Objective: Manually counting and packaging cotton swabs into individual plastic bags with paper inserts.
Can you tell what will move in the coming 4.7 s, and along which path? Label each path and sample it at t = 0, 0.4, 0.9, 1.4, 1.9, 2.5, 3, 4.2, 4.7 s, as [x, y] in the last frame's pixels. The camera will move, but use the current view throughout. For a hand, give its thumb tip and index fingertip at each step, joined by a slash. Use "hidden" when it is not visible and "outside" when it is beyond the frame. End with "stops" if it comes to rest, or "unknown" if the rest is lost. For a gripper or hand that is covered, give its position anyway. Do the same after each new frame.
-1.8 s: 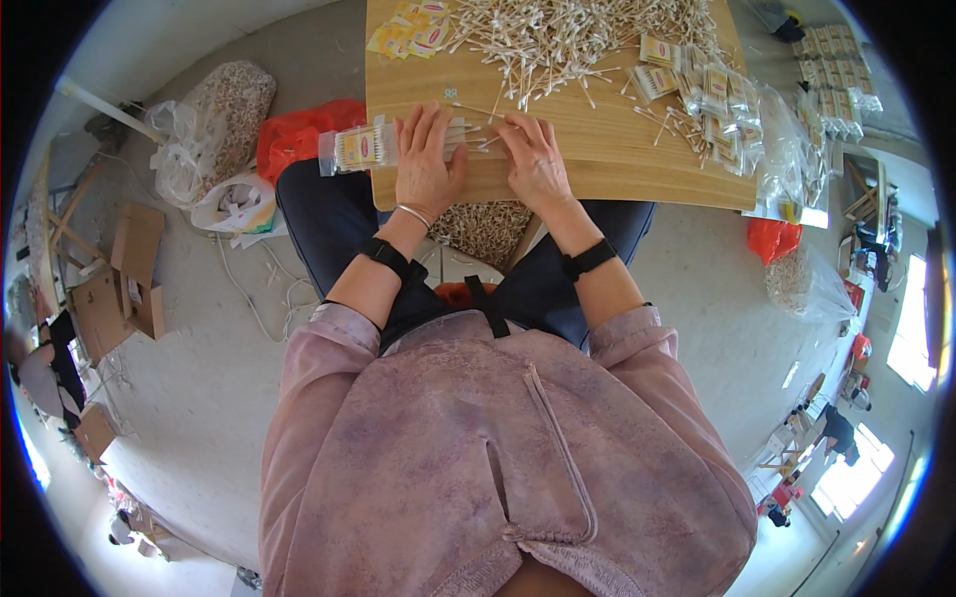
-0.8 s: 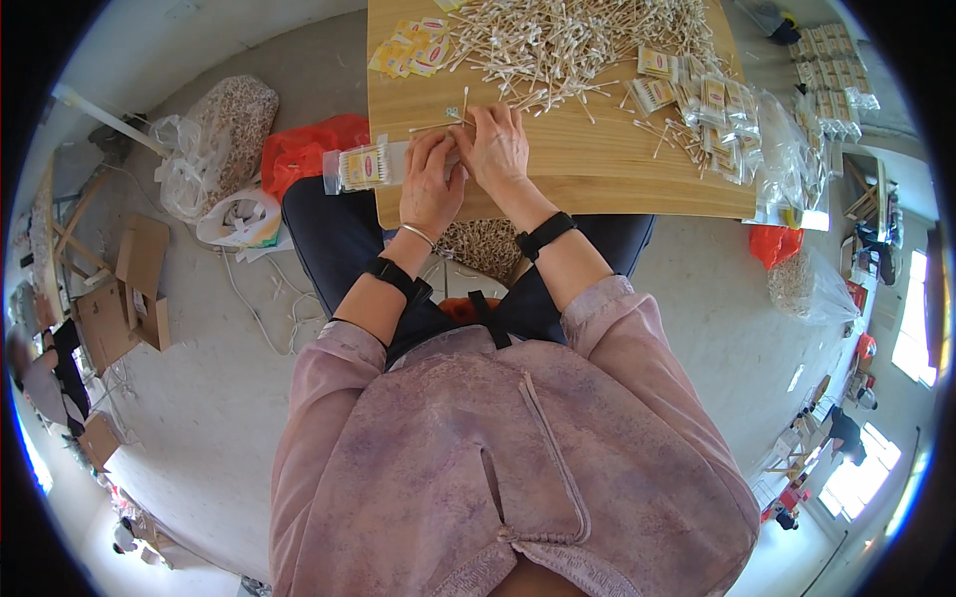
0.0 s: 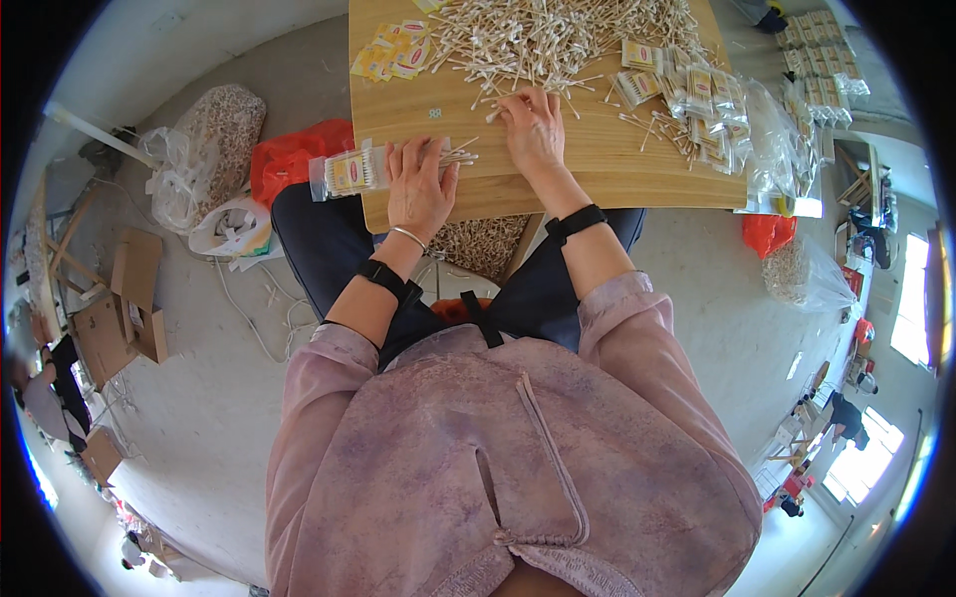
bunch of cotton swabs: [450, 155] [443, 152] [452, 157] [453, 156] [451, 154] [441, 151] [423, 157] stops
left hand: [453, 167]/[443, 140] [453, 169]/[441, 143] [453, 167]/[439, 142] [453, 168]/[441, 135] [440, 163]/[441, 150] [431, 162]/[417, 129] [403, 156]/[402, 127] [402, 155]/[398, 125] [404, 150]/[399, 119]
right hand: [503, 114]/[499, 104] [455, 136]/[445, 127] [501, 136]/[495, 126] [507, 130]/[501, 121] [486, 119]/[485, 113] [459, 140]/[453, 131] [432, 195]/[442, 139] [426, 176]/[446, 121] [439, 165]/[451, 116]

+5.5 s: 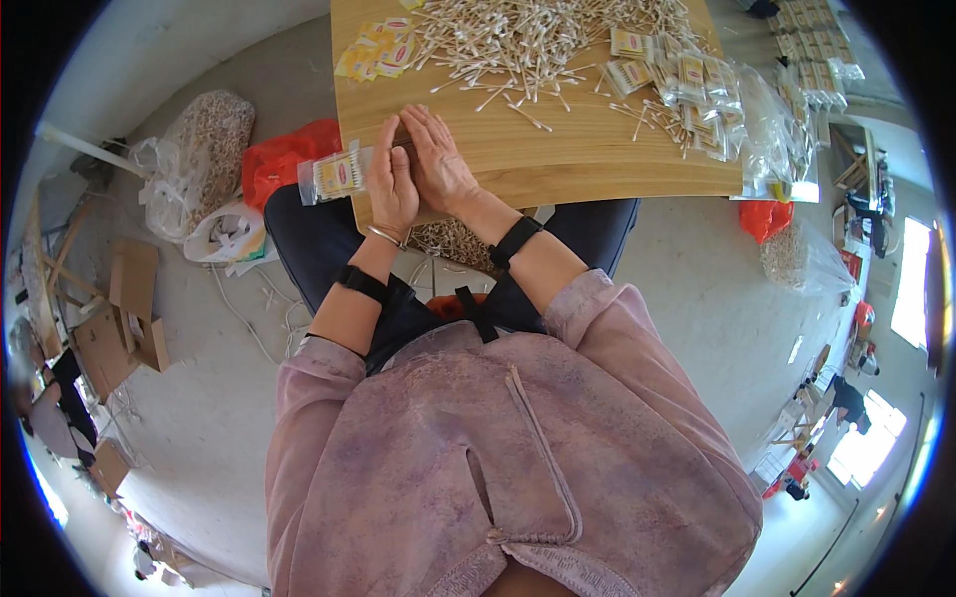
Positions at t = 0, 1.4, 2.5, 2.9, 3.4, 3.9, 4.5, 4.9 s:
left hand: [399, 146]/[396, 120] [392, 153]/[377, 122] [398, 157]/[388, 124] [403, 157]/[387, 124] [406, 157]/[388, 123] [409, 158]/[391, 126] stops
right hand: [408, 154]/[406, 112] [483, 120]/[487, 110] [487, 102]/[484, 97] [453, 116]/[441, 107] [487, 107]/[488, 99] [473, 109]/[476, 103] [445, 103]/[441, 95] [452, 103]/[449, 101]

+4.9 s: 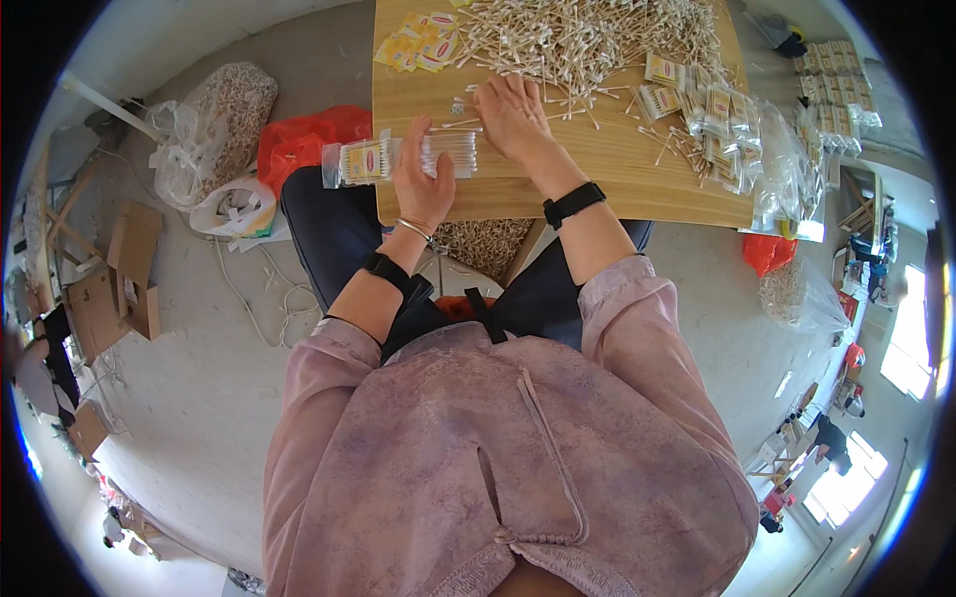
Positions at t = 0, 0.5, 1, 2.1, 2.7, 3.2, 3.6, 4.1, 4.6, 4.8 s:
left hand: [442, 156]/[428, 122] [440, 153]/[425, 122] [437, 151]/[424, 118] [414, 145]/[411, 113] [419, 144]/[419, 114] [407, 140]/[415, 113] [405, 138]/[413, 111] [397, 138]/[398, 111] stops
right hand: [483, 105]/[480, 103] [508, 102]/[505, 90] [503, 148]/[502, 137] [457, 146]/[447, 127] [471, 140]/[472, 107] [431, 189]/[455, 131] [427, 190]/[451, 131] [428, 179]/[451, 125] [456, 127]/[457, 120] [459, 130]/[458, 122]

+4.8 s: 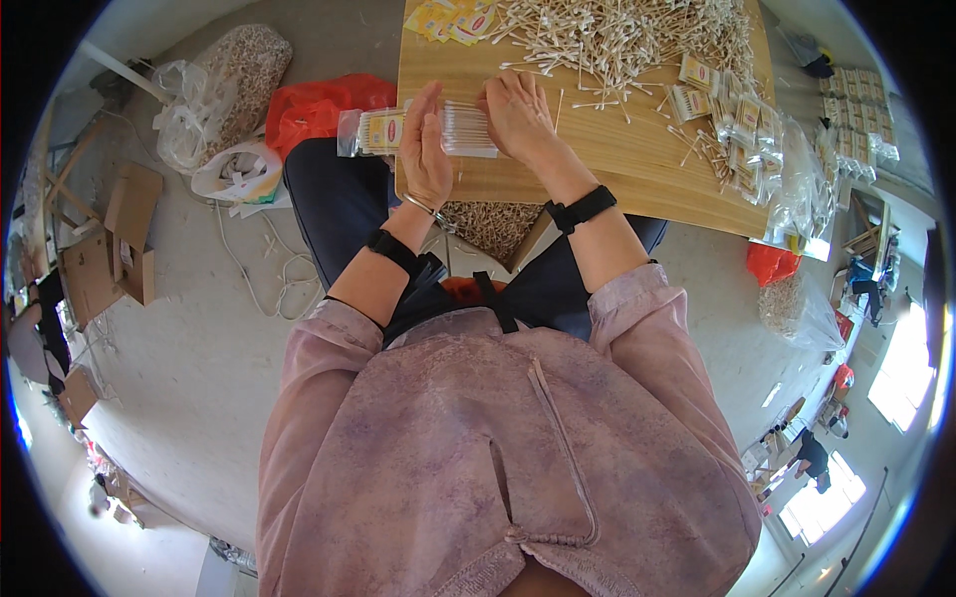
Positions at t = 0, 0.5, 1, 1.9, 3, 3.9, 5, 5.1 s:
single cotton swab: [559, 109] [559, 109] [559, 109] [518, 96] hidden hidden hidden hidden
right hand: [487, 107]/[487, 100] [516, 167]/[507, 163] [506, 109]/[510, 82] [522, 104]/[528, 100] [491, 107]/[494, 103] [530, 134]/[532, 130] [505, 99]/[500, 83] [508, 100]/[505, 81]

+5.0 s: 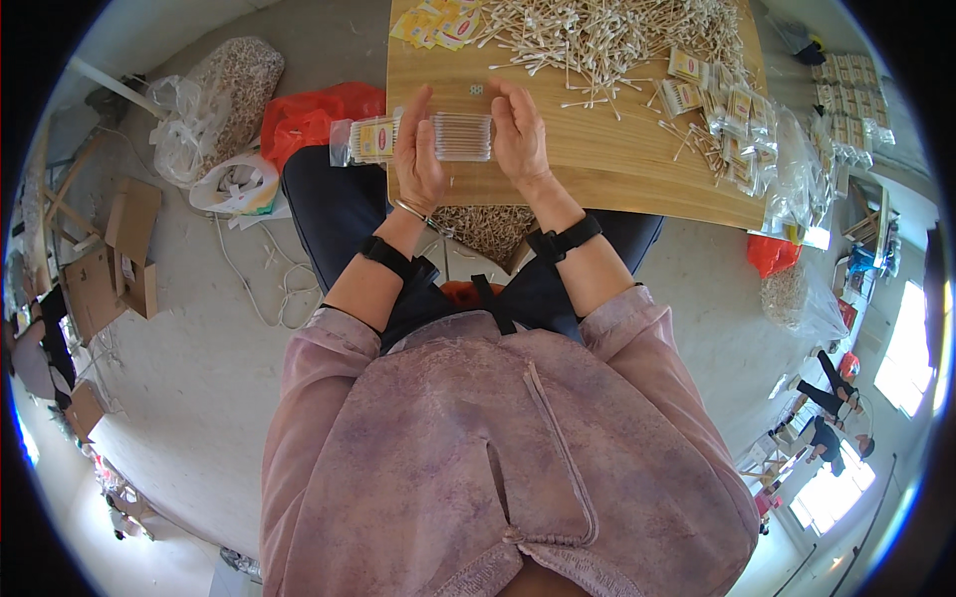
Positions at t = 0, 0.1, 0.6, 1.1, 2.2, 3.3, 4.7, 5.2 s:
right hand: [490, 102]/[485, 87] [494, 103]/[489, 84] [506, 108]/[503, 78] [487, 124]/[503, 88] [472, 152]/[470, 143] [499, 169]/[499, 166] [478, 122]/[498, 83] [560, 101]/[559, 91]

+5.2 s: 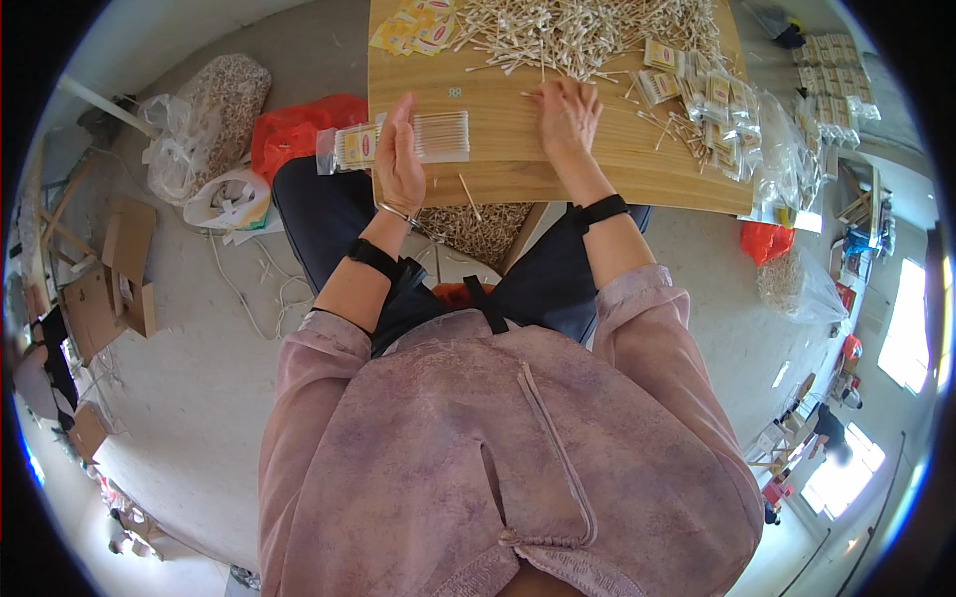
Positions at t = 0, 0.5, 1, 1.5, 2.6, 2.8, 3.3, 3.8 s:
left hand: [399, 122]/[406, 96] [405, 126]/[406, 96] [406, 124]/[409, 94] [406, 127]/[409, 97] [408, 120]/[416, 94] [403, 119]/[414, 95] [400, 113]/[415, 93] [437, 178]/[438, 157]
right hand: [539, 100]/[538, 91] [441, 121]/[433, 111] [455, 118]/[441, 98] [442, 125]/[428, 106] [429, 170]/[452, 109] [425, 175]/[449, 115] [424, 168]/[448, 110] [436, 164]/[451, 109]

